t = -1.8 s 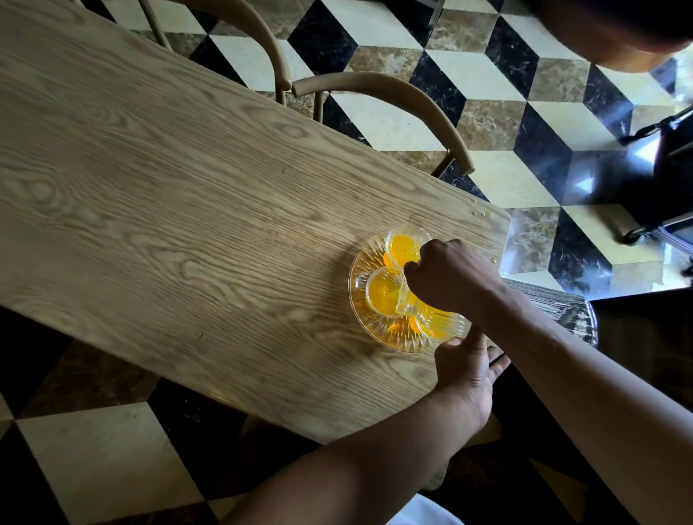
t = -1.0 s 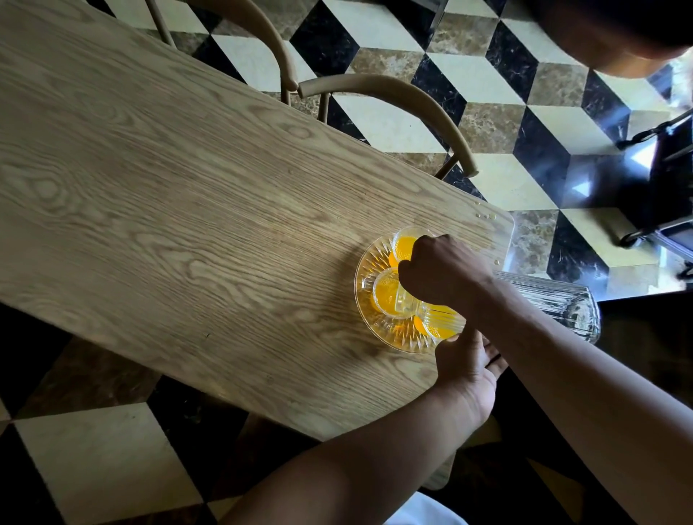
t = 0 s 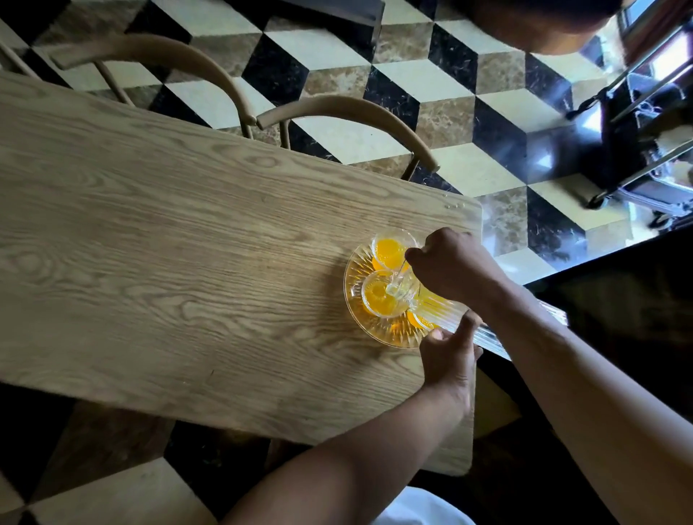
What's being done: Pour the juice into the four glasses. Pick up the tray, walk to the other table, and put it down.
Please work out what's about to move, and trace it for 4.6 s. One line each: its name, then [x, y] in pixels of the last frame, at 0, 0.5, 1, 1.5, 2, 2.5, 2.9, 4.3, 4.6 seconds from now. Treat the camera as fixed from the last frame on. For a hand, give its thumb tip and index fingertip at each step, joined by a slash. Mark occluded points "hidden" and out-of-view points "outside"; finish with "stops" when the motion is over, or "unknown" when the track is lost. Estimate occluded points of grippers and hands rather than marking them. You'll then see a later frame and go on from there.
clear ribbed glass pitcher: [468, 314] [488, 359] [452, 414] [334, 367] [297, 222] [303, 205] [302, 209] [294, 217] [294, 217]
left hand: [493, 306]/[461, 335] [512, 368]/[463, 358] [460, 434]/[412, 389] [329, 398]/[317, 351] [289, 277]/[290, 231] [289, 257]/[298, 214] [288, 262]/[297, 219] [273, 329]/[276, 309] [309, 336]/[314, 331]
right hand: [418, 248]/[435, 268] [469, 258]/[477, 292] [489, 361]/[464, 385] [351, 346]/[345, 373] [297, 220]/[297, 248] [297, 226]/[291, 233] [289, 238]/[285, 234] [421, 338]/[429, 322] [469, 360]/[473, 345]

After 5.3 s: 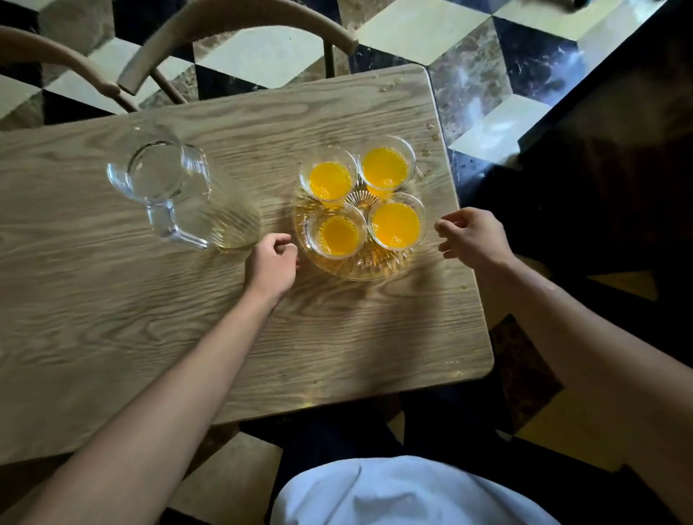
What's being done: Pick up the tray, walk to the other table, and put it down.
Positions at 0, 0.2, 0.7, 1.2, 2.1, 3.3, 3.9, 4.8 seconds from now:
round glass tray with four glasses: [360, 220] [360, 220] [362, 217] [364, 219] [371, 246] [309, 405] outside outside
left hand: [291, 247]/[295, 241] [302, 234]/[300, 234] [300, 221]/[297, 227] [301, 224]/[300, 225] [298, 247]/[304, 249] [240, 438]/[240, 453] outside outside
right hand: [437, 224]/[440, 226] [436, 210]/[437, 217] [420, 196]/[426, 206] [420, 199]/[425, 208] [431, 223]/[439, 228] [351, 329]/[363, 331] [130, 447]/[142, 441] outside

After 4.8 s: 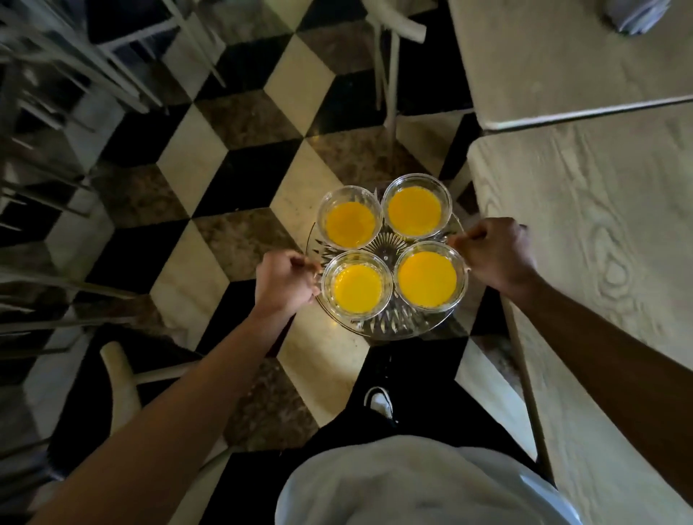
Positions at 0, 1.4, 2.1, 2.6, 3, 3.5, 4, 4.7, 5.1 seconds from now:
round glass tray with four glasses: [386, 265] [315, 90] [280, 7] outside outside outside outside outside outside
left hand: [302, 275]/[315, 274] [258, 102]/[259, 105] [226, 18]/[231, 19] outside outside outside outside outside outside
right hand: [449, 235]/[458, 243] [366, 58]/[374, 67] outside outside outside outside outside outside outside

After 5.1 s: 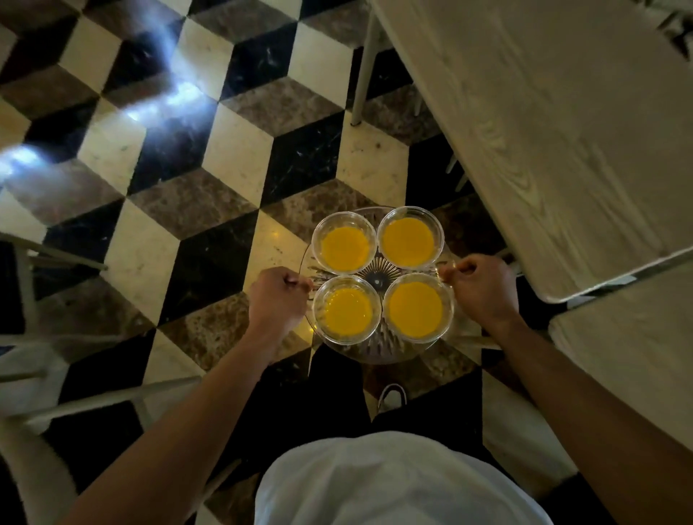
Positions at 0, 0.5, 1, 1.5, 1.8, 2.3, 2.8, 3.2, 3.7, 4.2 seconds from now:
round glass tray with four glasses: [377, 285] [379, 181] [411, 125] [472, 61] [496, 42] [519, 23] [516, 27] [518, 37] [522, 43] [521, 48]
left hand: [303, 277]/[310, 282] [319, 166]/[318, 171] [363, 103]/[360, 106] [419, 40]/[427, 38] [448, 16]/[454, 15] outside outside [494, 8]/outside [496, 15]/[505, 9] [493, 19]/[501, 15]
right hand: [440, 262]/[448, 273] [440, 178]/[445, 192] [473, 125]/[475, 139] [527, 72]/[528, 87] [550, 56]/[549, 69] [554, 53]/[549, 63] [540, 64]/[534, 71] [545, 73]/[539, 79] [551, 76]/[545, 83] [549, 78]/[544, 87]

